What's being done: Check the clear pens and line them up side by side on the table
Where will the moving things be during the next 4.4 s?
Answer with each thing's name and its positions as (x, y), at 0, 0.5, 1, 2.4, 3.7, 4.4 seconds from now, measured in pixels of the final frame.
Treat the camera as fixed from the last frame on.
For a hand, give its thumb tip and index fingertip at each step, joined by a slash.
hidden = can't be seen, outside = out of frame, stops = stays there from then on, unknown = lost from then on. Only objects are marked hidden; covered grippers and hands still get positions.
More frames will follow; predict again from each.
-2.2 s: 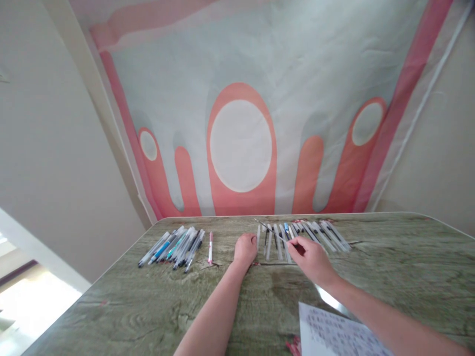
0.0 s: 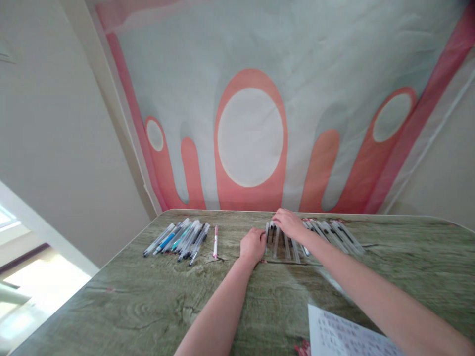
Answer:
clear pen with black grip: hidden hidden hidden (298, 267) (286, 255) (284, 252)
left hand: (265, 235)/(267, 234) (253, 229)/(255, 226) unknown
right hand: (275, 223)/(274, 222) (272, 299)/(267, 302) (275, 297)/(267, 299) (299, 255)/(289, 266) (285, 254)/(289, 269) (282, 253)/(283, 264)

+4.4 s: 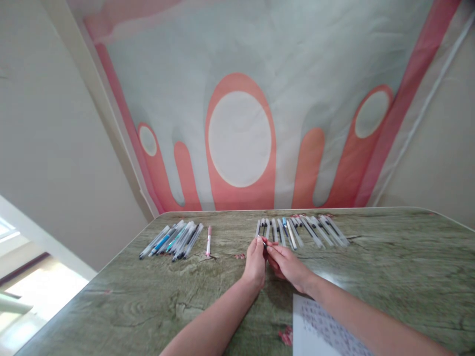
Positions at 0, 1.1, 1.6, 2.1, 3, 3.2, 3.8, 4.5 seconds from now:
clear pen with black grip: (269, 247) (278, 268) (280, 270) (281, 265) (267, 254) (266, 255) (264, 253) (263, 252)
left hand: (259, 237)/(264, 241) (253, 220)/(252, 220) (251, 219)/(251, 220) (250, 225)/(251, 224) (251, 238)/(256, 235) (250, 238)/(254, 236) (248, 237)/(251, 234) (243, 234)/(247, 231)
right hand: (266, 248)/(268, 259) (270, 257)/(262, 259) (271, 256)/(264, 259) (274, 251)/(269, 255) (270, 256)/(268, 264) (270, 255)/(268, 262) (270, 255)/(267, 263) (269, 260)/(267, 259)

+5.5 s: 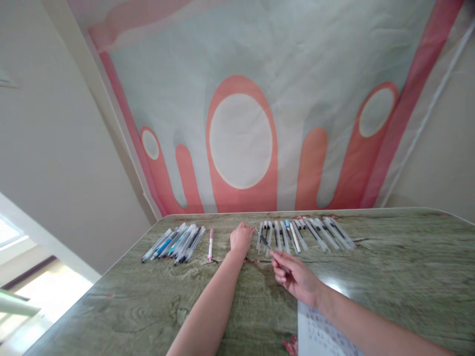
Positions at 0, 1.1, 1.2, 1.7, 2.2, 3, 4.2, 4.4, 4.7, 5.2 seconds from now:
clear pen with black grip: (272, 253) (270, 252) (271, 253) (274, 249) (271, 248) (267, 255) (275, 252) (263, 236) (249, 229) (249, 231)
left hand: (255, 230)/(253, 232) (251, 228)/(252, 231) (251, 229)/(251, 228) (258, 224)/(262, 227) (258, 223)/(261, 223) (254, 227)/(254, 224) (272, 242)/(275, 248) (262, 228)/(266, 231) (252, 222)/(248, 219) (253, 227)/(249, 228)

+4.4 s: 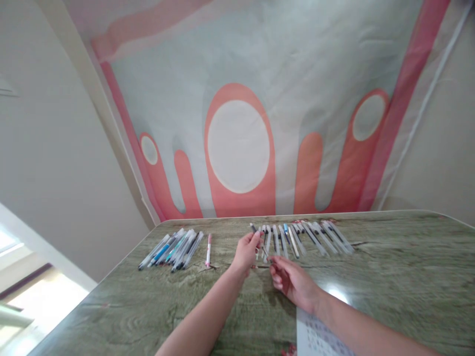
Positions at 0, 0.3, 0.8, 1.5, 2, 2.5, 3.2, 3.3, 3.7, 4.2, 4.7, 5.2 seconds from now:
clear pen with black grip: (260, 242) (247, 234) (246, 236) (249, 240) stops
white and pink pen: (209, 251) (209, 251) (209, 251) (209, 251) (209, 251) (209, 251) (209, 251) (208, 251) (208, 248) (264, 280) (274, 304) (277, 288)
left hand: (260, 233)/(264, 236) (251, 227)/(246, 224) (251, 232)/(247, 233) (249, 234)/(250, 235) (250, 234)/(251, 235) (249, 235)/(250, 235) (231, 237)/(231, 233) (221, 240)/(220, 234) (212, 245)/(210, 245) (263, 269)/(268, 266) (282, 289)/(284, 288) (282, 286)/(279, 289)
right hand: (275, 259)/(272, 261) (275, 259)/(271, 263) (274, 261)/(270, 264) (274, 261)/(269, 264) (273, 262)/(269, 264) (274, 262)/(269, 264) (269, 273)/(264, 275) (269, 274)/(264, 276) (261, 304)/(259, 304) (272, 280)/(270, 282) (284, 270)/(285, 280) (290, 264)/(285, 270)

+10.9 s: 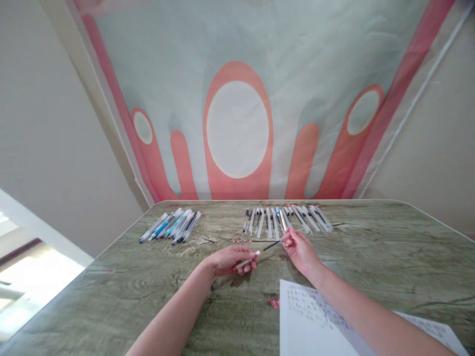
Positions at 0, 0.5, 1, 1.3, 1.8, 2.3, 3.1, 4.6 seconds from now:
white and pink pen: (249, 260) (245, 259) (242, 263) (245, 248) (260, 258) (230, 228) (237, 215) (236, 218)
thin dark ink refill: (272, 245) (270, 247) (271, 249) (268, 259) (270, 261) hidden hidden hidden
translucent pink pen cap: (286, 236) (286, 237) (286, 237) (285, 237) (283, 238) (284, 240) (283, 239) (242, 211)
left hand: (256, 254)/(258, 262) (251, 250)/(259, 255) (249, 262)/(250, 267) (257, 254)/(252, 255) (265, 267)/(265, 269) (235, 237)/(234, 239) (242, 218)/(237, 220) (238, 220)/(237, 218)
right hand: (290, 230)/(290, 231) (290, 231)/(291, 232) (290, 231)/(290, 231) (289, 231)/(289, 232) (288, 232)/(288, 231) (289, 232)/(288, 232) (287, 232)/(286, 231) (240, 205)/(243, 209)

